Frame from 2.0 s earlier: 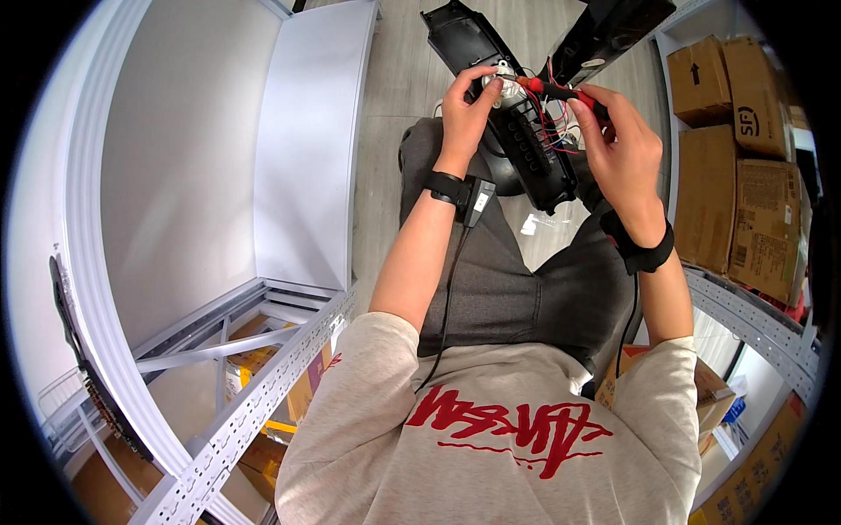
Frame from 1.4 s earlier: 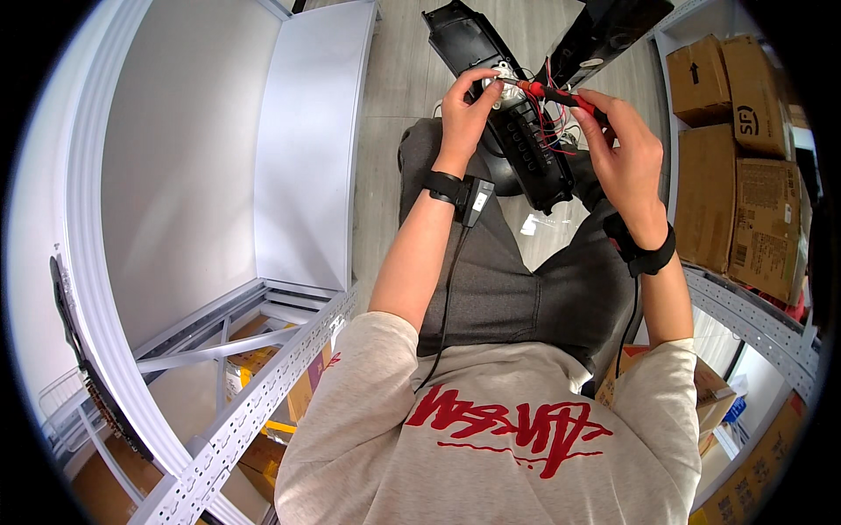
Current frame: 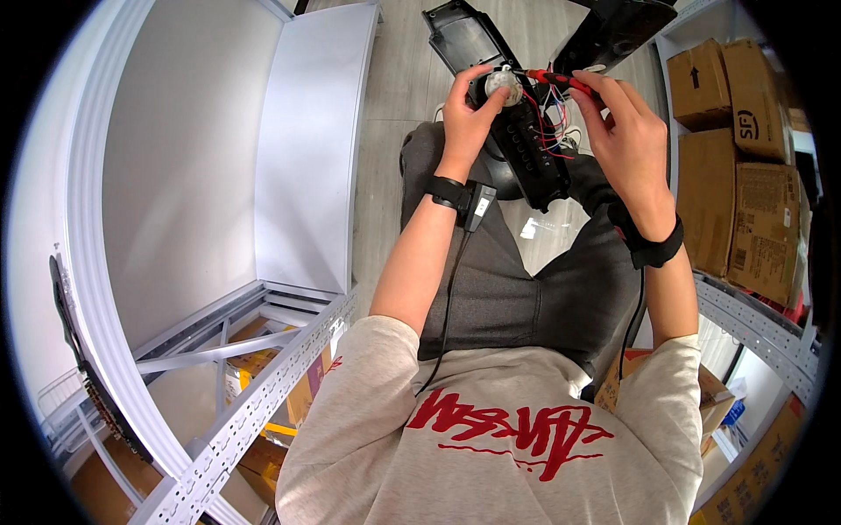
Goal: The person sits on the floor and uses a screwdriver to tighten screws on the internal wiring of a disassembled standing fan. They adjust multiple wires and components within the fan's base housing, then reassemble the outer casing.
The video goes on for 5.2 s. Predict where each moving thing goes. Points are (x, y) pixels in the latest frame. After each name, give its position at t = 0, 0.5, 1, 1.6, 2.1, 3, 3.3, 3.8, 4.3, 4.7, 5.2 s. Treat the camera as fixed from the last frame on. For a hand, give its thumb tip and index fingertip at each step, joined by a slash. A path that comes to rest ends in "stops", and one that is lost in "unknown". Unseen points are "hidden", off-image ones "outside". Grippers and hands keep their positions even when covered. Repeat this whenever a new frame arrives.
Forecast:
right hand: (579, 95)/(579, 76) (569, 82)/(584, 74) (565, 76)/(588, 71) (565, 69)/(575, 61) (567, 77)/(587, 74) (559, 78)/(581, 70) (571, 71)/(602, 75) (575, 73)/(599, 73) (574, 66)/(593, 64) (570, 70)/(597, 73) (567, 73)/(579, 61)

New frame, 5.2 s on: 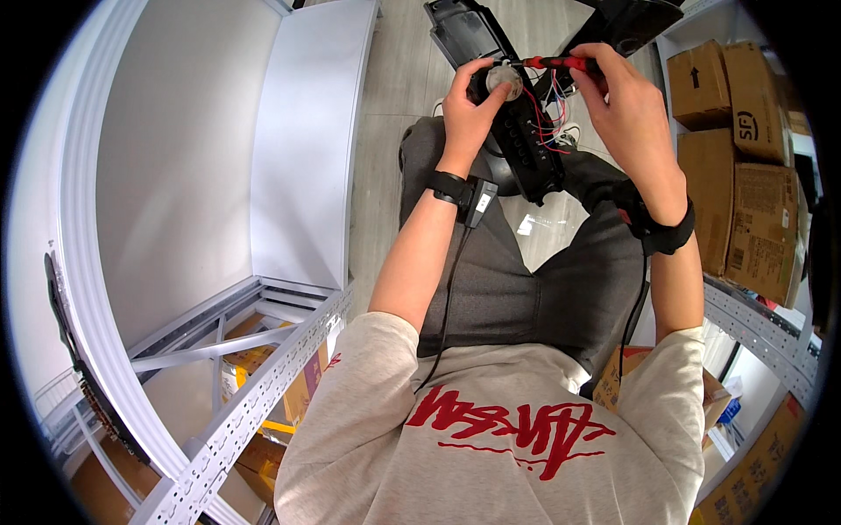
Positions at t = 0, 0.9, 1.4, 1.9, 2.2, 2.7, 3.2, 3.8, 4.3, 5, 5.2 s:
red and black screwdriver: (556, 63) (554, 65) (566, 59) (573, 80) (565, 83) (586, 99) (559, 122) (552, 120) (554, 122) (548, 117) (547, 117)
right hand: (573, 68)/(584, 57) (568, 69)/(591, 71) (584, 72)/(591, 54) (592, 97)/(602, 80) (581, 98)/(591, 82) (606, 118)/(616, 103) (577, 142)/(586, 124) (577, 141)/(571, 120) (571, 141)/(581, 124) (561, 132)/(580, 128) (561, 130)/(578, 123)

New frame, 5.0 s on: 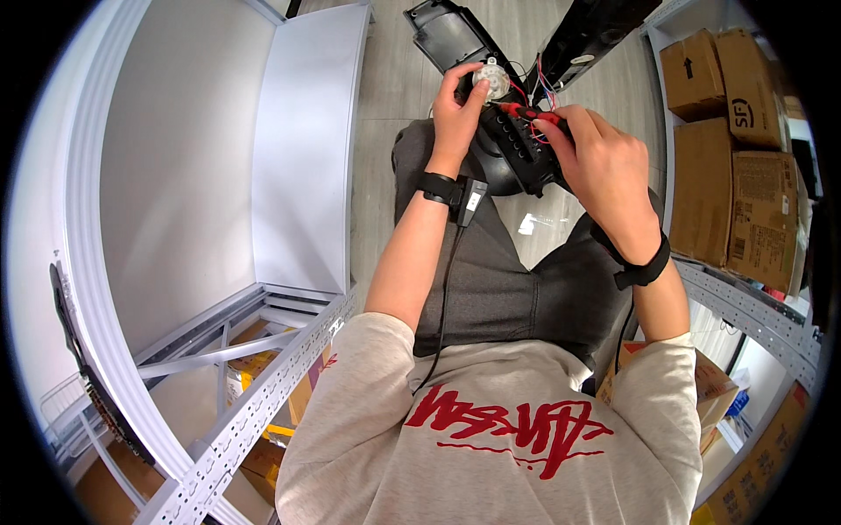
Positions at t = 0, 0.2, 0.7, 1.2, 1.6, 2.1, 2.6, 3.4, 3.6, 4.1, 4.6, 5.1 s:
red and black screwdriver: (532, 114) (531, 114) (544, 103) (564, 84) (525, 66) (526, 63) (523, 64) (538, 93) (536, 93) (529, 95) (510, 89) (488, 103)
left hand: (490, 83)/(481, 66) (486, 81)/(475, 60) (488, 81)/(471, 54) (479, 81)/(453, 49) (485, 84)/(453, 48) (486, 84)/(457, 48) (484, 83)/(457, 47) (477, 81)/(481, 69) stops
right hand: (546, 129)/(565, 123) (545, 126)/(562, 118) (564, 114)/(574, 102) (582, 98)/(591, 82) (539, 79)/(548, 63) (544, 74)/(551, 59) (541, 81)/(550, 64) (561, 106)/(568, 91) (557, 110)/(565, 93) (545, 113)/(552, 97) (531, 113)/(525, 95) (509, 140)/(500, 117)

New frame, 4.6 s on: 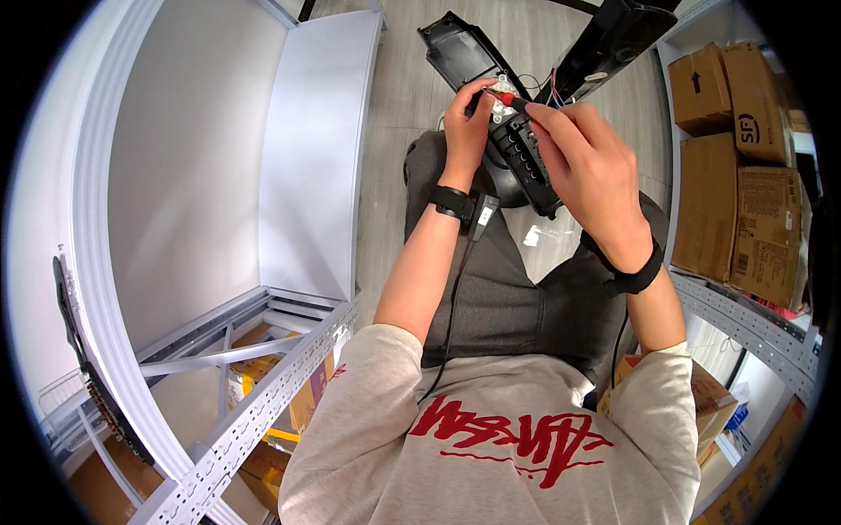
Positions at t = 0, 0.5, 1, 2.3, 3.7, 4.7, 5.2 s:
red and black screwdriver: (524, 106) (501, 119) (558, 130) (562, 148) (561, 143) stops
left hand: (489, 95)/(495, 82) (489, 93)/(492, 81) (488, 90)/(477, 68) (494, 91)/(483, 69) (491, 90)/(482, 72) (491, 90)/(478, 69) (493, 91)/(474, 64)
right hand: (543, 131)/(539, 113) (520, 157)/(513, 134) (575, 159)/(580, 134) (573, 159)/(584, 148) (572, 147)/(597, 151) stops

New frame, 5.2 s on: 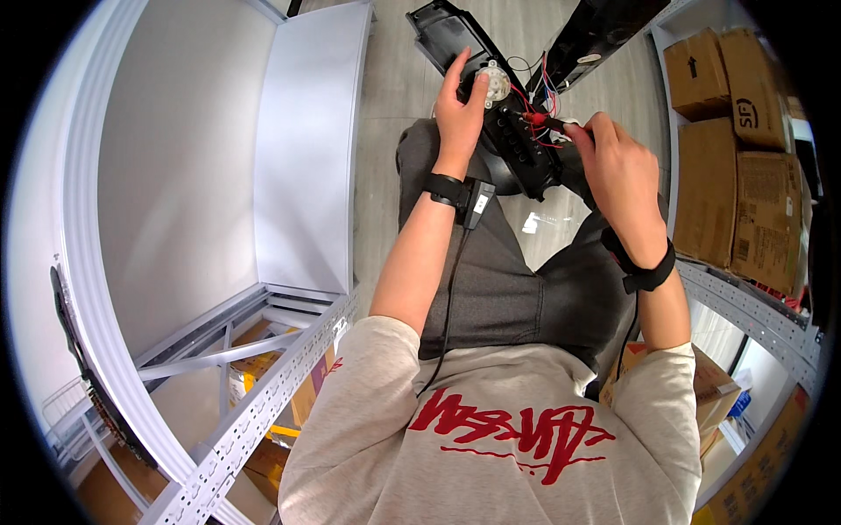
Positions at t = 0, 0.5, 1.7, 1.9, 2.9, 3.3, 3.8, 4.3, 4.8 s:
red and black screwdriver: (556, 125) (553, 122) (554, 121) (553, 122) (514, 75) (545, 78) (554, 82) (541, 87) (539, 84)
left hand: (486, 77)/(465, 51) (485, 77)/(460, 48) (484, 77)/(457, 46) (484, 77)/(455, 46) (489, 77)/(446, 44) (482, 74)/(465, 53) (478, 75)/(474, 70) stops
right hand: (571, 133)/(595, 133) (567, 133)/(595, 139) (568, 133)/(595, 134) (568, 137)/(590, 134) (532, 90)/(543, 78) (567, 90)/(578, 81) (577, 92)/(584, 88) (566, 99)/(576, 88) (563, 95)/(574, 85)

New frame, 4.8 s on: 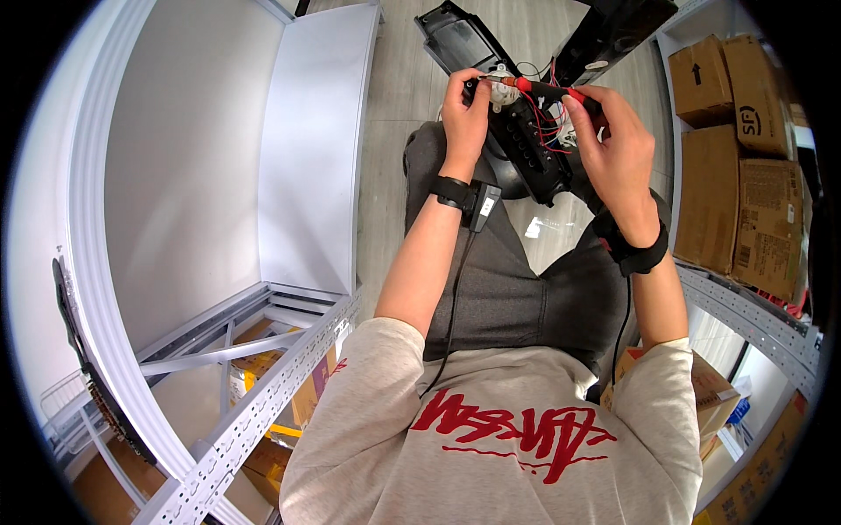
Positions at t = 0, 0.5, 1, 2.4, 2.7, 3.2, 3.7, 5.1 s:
red and black screwdriver: (545, 91) (527, 82) (501, 63) (610, 180) (602, 180) (595, 176) stops
left hand: (486, 83)/(482, 76) (487, 82)/(482, 76) (486, 81)/(486, 74) (466, 73)/(456, 57) (465, 73)/(456, 57) (466, 72)/(454, 54) stops
right hand: (569, 102)/(580, 92) (540, 93)/(536, 73) (503, 77)/(502, 58) (626, 197)/(633, 180) (617, 193)/(624, 178) (608, 189)/(616, 176) (606, 182)/(619, 169) (600, 183)/(620, 184)

